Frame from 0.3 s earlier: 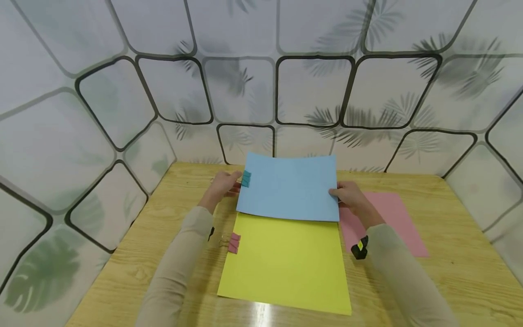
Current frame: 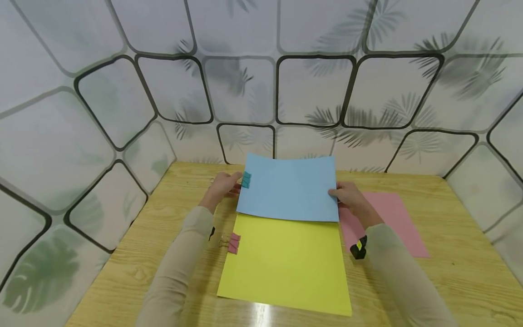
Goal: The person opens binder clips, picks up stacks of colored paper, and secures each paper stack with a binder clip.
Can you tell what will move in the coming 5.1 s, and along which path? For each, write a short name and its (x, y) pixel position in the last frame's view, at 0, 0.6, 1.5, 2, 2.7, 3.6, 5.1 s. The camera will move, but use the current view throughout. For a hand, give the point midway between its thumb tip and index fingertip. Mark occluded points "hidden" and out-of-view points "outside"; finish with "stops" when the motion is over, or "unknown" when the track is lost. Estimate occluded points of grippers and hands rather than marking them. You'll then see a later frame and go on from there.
left hand: (239, 176) (240, 177) (244, 183) stops

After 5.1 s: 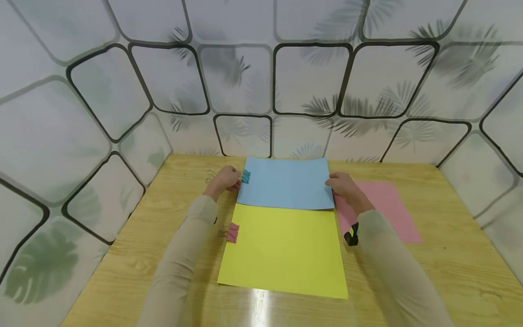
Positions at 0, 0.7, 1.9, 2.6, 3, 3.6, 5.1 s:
left hand: (240, 173) (238, 172) (248, 190) (244, 193) (241, 193) (241, 193) (222, 182)

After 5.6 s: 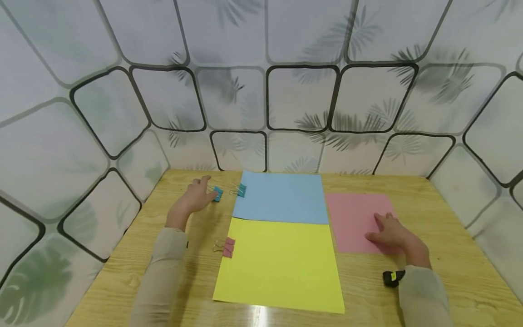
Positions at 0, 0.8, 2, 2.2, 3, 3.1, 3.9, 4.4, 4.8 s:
blue binder clip: (217, 193) (218, 195) (216, 194) (215, 194) (209, 185) (209, 185) (208, 184) (203, 181) (194, 177)
left hand: (214, 184) (211, 183) (208, 185) (208, 184) (198, 180) (198, 181) (196, 183) (193, 182) (187, 182)

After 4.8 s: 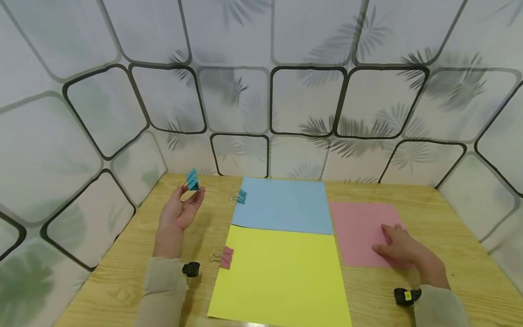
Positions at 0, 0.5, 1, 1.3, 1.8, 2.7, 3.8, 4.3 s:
blue binder clip: (192, 180) (196, 181) (200, 178) (200, 174) (204, 173) (201, 176) (199, 172) (199, 173)
left hand: (185, 186) (189, 188) (190, 184) (191, 184) (197, 182) stops
right hand: (378, 236) (378, 235) (378, 236) (379, 236) (378, 236) (378, 236) (396, 239) (398, 241)

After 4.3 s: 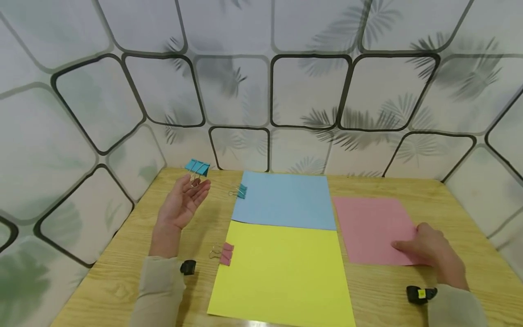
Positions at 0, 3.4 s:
pink paper stack: (378, 230) (388, 221)
right hand: (403, 238) (427, 226)

